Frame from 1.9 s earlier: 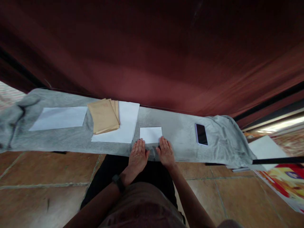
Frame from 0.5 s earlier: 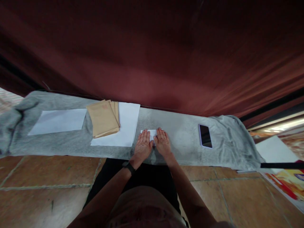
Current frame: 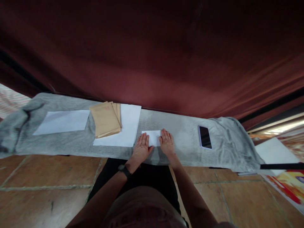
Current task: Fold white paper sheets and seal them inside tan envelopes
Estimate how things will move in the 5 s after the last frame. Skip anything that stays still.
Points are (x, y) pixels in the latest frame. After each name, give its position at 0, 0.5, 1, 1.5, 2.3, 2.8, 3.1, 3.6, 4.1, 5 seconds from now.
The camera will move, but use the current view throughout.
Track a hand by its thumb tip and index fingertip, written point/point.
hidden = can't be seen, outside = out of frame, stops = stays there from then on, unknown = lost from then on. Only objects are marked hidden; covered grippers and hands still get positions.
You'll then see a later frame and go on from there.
left hand: (151, 147)/(148, 136) (145, 144)/(150, 142) (146, 132)/(145, 129) (145, 133)/(147, 125) (150, 141)/(152, 132) (154, 137)/(152, 130) (158, 137)/(156, 129) (151, 137)/(151, 129) stops
right hand: (160, 138)/(161, 131) (167, 139)/(161, 133) (165, 136)/(163, 139) (164, 137)/(164, 138) (151, 139)/(153, 132) (158, 141)/(160, 132) (160, 140)/(160, 133) (154, 136)/(153, 131) (156, 136)/(157, 129) (160, 136)/(163, 129)

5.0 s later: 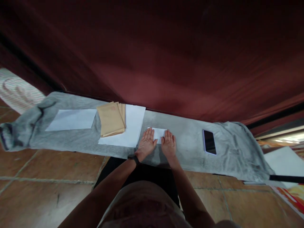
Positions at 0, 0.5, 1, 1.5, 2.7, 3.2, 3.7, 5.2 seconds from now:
left hand: (156, 140)/(153, 131) (152, 141)/(151, 131) (153, 150)/(153, 139) (154, 149)/(153, 139) (154, 139)/(155, 130) (156, 137)/(152, 128) (155, 136)/(150, 128) (155, 150)/(157, 141)
right hand: (163, 139)/(166, 131) (169, 141)/(171, 134) (158, 148)/(160, 140) (164, 149)/(167, 141) (159, 138)/(159, 133) (162, 136)/(165, 130) (165, 137)/(167, 130) (157, 147)/(157, 139)

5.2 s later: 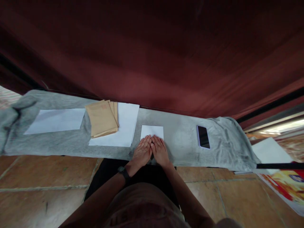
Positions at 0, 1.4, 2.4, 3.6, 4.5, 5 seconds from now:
left hand: (150, 148)/(152, 139) (150, 136)/(149, 128) (154, 145)/(155, 136) (156, 154)/(155, 142) (152, 149)/(152, 139) (156, 139)/(156, 132)
right hand: (153, 145)/(152, 137) (153, 136)/(153, 130) (158, 134)/(161, 128) (144, 133)/(141, 129) (155, 143)/(156, 134) (159, 145)/(161, 136)

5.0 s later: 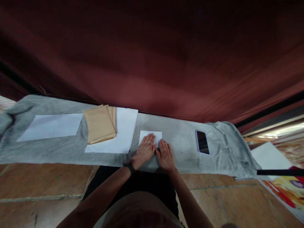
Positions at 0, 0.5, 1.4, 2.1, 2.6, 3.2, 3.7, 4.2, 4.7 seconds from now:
left hand: (154, 145)/(154, 137) (150, 140)/(148, 131) unknown
right hand: (157, 151)/(159, 142) (157, 151)/(159, 142) (148, 151)/(153, 140) (159, 141)/(156, 138) (154, 148)/(154, 140) (154, 148)/(153, 140) (149, 142)/(148, 135) (153, 141)/(155, 134) (154, 149)/(156, 140)

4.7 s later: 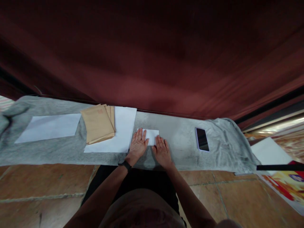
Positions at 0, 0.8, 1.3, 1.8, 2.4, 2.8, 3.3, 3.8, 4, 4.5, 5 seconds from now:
left hand: (147, 140)/(145, 131) (160, 141)/(160, 134) (154, 143)/(155, 134) (147, 151)/(149, 141) (147, 154)/(148, 147) (148, 153)/(148, 147) (147, 150)/(147, 141) (156, 144)/(158, 137) (155, 141)/(156, 134) (147, 139)/(143, 130) (143, 140)/(140, 132)
right hand: (153, 147)/(155, 138) (156, 153)/(155, 146) (156, 154)/(155, 145) (153, 151)/(152, 144) (140, 140)/(138, 135) (145, 138)/(145, 131) (151, 147)/(153, 137) (156, 152)/(153, 145) (156, 152)/(153, 145) (157, 151)/(155, 144) (157, 151)/(155, 144)

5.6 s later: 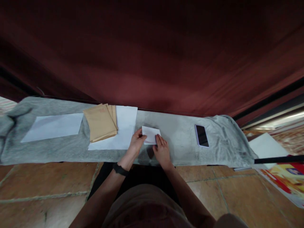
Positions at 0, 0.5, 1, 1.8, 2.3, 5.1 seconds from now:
tan envelope: (100, 123) (100, 123) (99, 123) (121, 137) (129, 144) (132, 150)
left hand: (148, 134)/(147, 129) (148, 139)/(142, 129) (111, 135)/(111, 130) (138, 153)/(141, 150) (135, 160)/(140, 139) (133, 158)/(137, 139)
right hand: (156, 145)/(155, 136) (159, 137)/(158, 134) (162, 142)/(162, 136) (137, 144)/(134, 143) (150, 149)/(145, 144) (157, 140)/(154, 141)

